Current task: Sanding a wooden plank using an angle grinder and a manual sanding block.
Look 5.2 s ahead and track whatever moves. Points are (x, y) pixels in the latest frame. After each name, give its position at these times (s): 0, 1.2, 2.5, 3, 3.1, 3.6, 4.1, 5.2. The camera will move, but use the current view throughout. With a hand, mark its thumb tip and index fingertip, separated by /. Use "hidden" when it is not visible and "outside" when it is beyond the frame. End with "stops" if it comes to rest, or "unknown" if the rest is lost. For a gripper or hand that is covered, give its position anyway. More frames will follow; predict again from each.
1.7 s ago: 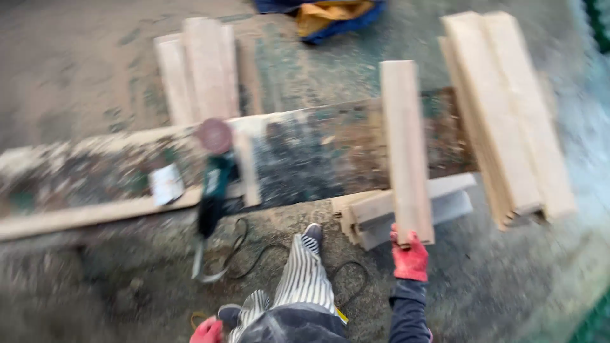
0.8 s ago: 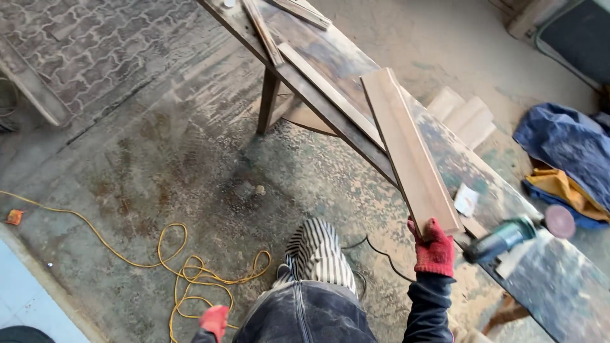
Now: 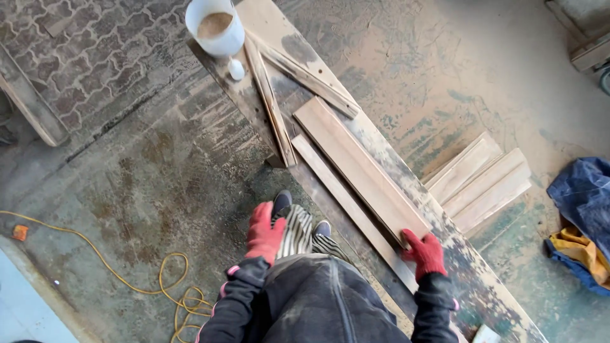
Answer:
light wooden plank: (362, 173) (363, 138) (367, 140) stops
green angle grinder: outside outside (441, 272) (444, 271) (445, 268) (427, 226) (379, 184) (383, 196)
left hand: (283, 222)/(270, 204) (374, 135)/(365, 108) (392, 312)/(414, 285) (388, 300)/(402, 274) (400, 307)/(412, 279) (401, 263)/(413, 247) (386, 206)/(381, 199) (393, 207)/(387, 200)
right hand: (403, 231)/(410, 237) (510, 301)/(531, 311) (400, 273)/(466, 282) (404, 257)/(475, 293) (417, 261)/(487, 295) (368, 264)/(380, 254) (336, 203)/(358, 210) (345, 212)/(361, 220)

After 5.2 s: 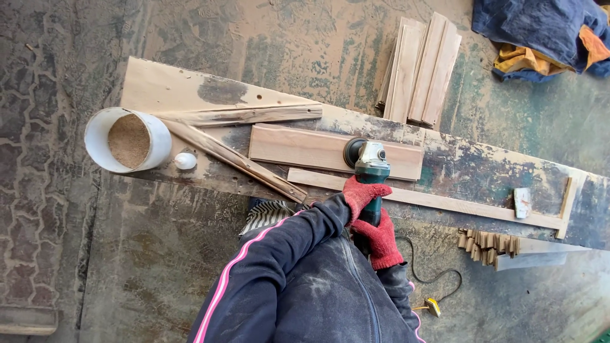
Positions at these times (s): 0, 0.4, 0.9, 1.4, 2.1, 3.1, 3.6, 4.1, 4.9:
green angle grinder: (370, 183) (360, 177) (338, 168) (313, 162) (357, 172) (300, 169) (312, 168) (330, 167) (310, 165)
left hand: (387, 190)/(373, 182) (375, 181)/(363, 176) (354, 176)/(341, 172) (325, 164)/(317, 162) (375, 173)/(361, 171) (315, 178)/(314, 180) (329, 169)/(316, 168) (345, 171)/(333, 167) (324, 168)/(312, 166)
right hand: (350, 221)/(365, 216) (340, 219)/(356, 210) (319, 217)/(335, 204) (301, 213)/(317, 196) (340, 214)/(354, 207) (285, 223)/(301, 199) (295, 221)/(311, 202) (314, 216)/(331, 203) (293, 215)/(311, 199)

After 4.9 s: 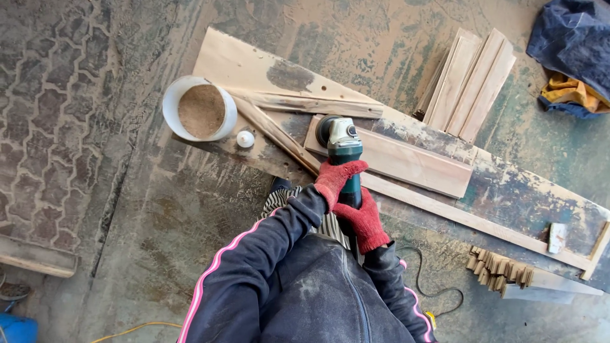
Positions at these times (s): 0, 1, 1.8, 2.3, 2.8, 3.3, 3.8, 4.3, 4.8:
green angle grinder: (344, 160) (380, 183) (367, 178) (370, 179) (348, 173) (347, 164) (338, 160) (400, 188) (351, 181)
left hand: (364, 166)/(349, 162) (396, 205)/(382, 186) (376, 199)/(365, 181) (386, 201)/(373, 183) (364, 190)/(350, 176) (363, 182)/(350, 167) (353, 177)/(342, 164) (408, 206)/(398, 189) (367, 199)/(354, 186)
right hand: (326, 206)/(344, 194) (357, 219)/(370, 214) (339, 215)/(353, 209) (344, 215)/(358, 211) (332, 214)/(347, 204) (331, 204)/(345, 198) (323, 202)/(337, 197) (369, 219)/(382, 219) (331, 222)/(347, 211)

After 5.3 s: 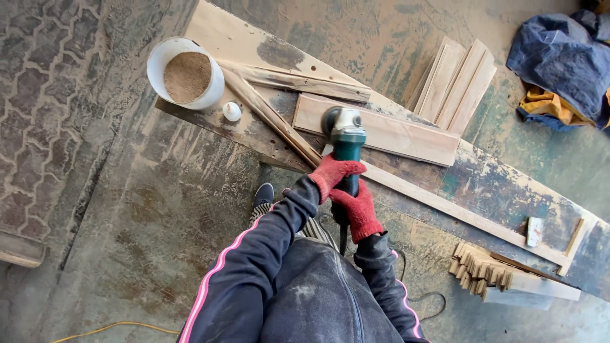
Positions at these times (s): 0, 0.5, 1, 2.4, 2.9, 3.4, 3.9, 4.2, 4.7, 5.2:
green angle grinder: (347, 152) (338, 150) (329, 149) (328, 140) (358, 147) (349, 150) (366, 149) (334, 150) (337, 153) (350, 150)
left hand: (361, 170)/(350, 159) (356, 164)/(342, 157) (349, 162)/(336, 154) (346, 151)/(336, 146) (375, 166)/(364, 154) (364, 165)/(353, 158) (382, 166)/(370, 157) (353, 165)/(340, 157) (355, 170)/(343, 161) (365, 168)/(353, 156)
right hand: (330, 190)/(345, 186) (320, 192)/(335, 182) (312, 195)/(329, 182) (316, 185)/(332, 179) (337, 188)/(351, 185) (329, 192)/(344, 184) (342, 191)/(357, 186) (314, 197)/(331, 182) (313, 201)/(331, 189) (326, 196)/(343, 189)

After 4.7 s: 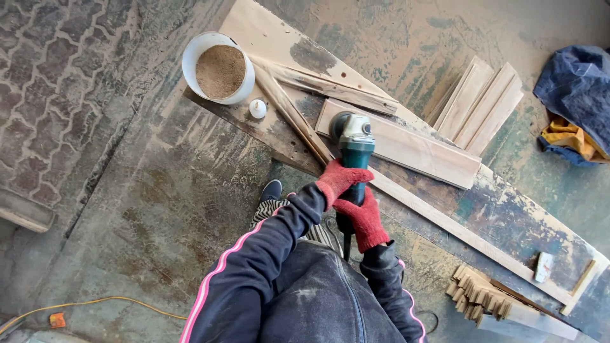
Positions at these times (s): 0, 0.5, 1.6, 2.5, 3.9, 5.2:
green angle grinder: (355, 158) (368, 157) (337, 146) (339, 147) (322, 138) (373, 160)
left hand: (371, 178)/(360, 167) (381, 177)/(370, 164) (353, 161)/(343, 153) (352, 164)/(341, 155) (337, 153)/(326, 146) (389, 176)/(375, 167)
right hand: (325, 203)/(345, 193) (339, 199)/(356, 195) (314, 190)/(334, 179) (312, 187)/(331, 177) (294, 182)/(315, 171) (348, 201)/(364, 194)

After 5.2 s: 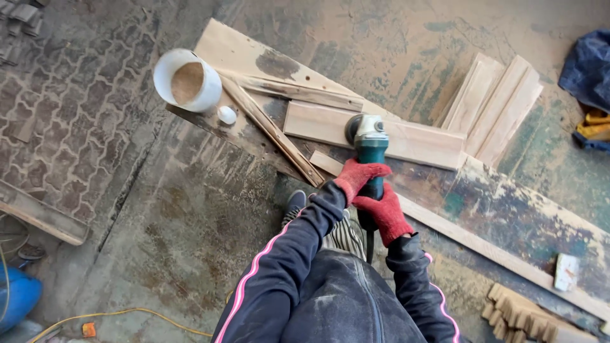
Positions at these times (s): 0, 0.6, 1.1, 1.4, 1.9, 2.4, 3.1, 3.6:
light wooden plank: (376, 135) (376, 135) (376, 135) (376, 135) (376, 135) (372, 130) (369, 156) (369, 156)
green angle grinder: (370, 158) (361, 153) (337, 154) (323, 154) (494, 217) outside (519, 288) (402, 192)
left hand: (388, 172)/(376, 165) (378, 167)/(367, 159) (354, 166)/(342, 161) (339, 163)/(325, 161) (498, 255)/(493, 226) (488, 152)/(476, 122) (482, 246)/(473, 215) (424, 212)/(411, 195)
right hand: (347, 202)/(365, 193) (337, 200)/(356, 189) (319, 205)/(336, 187) (313, 203)/(331, 182) (443, 241)/(458, 232) outside (479, 304)/(491, 280) (375, 231)/(391, 222)

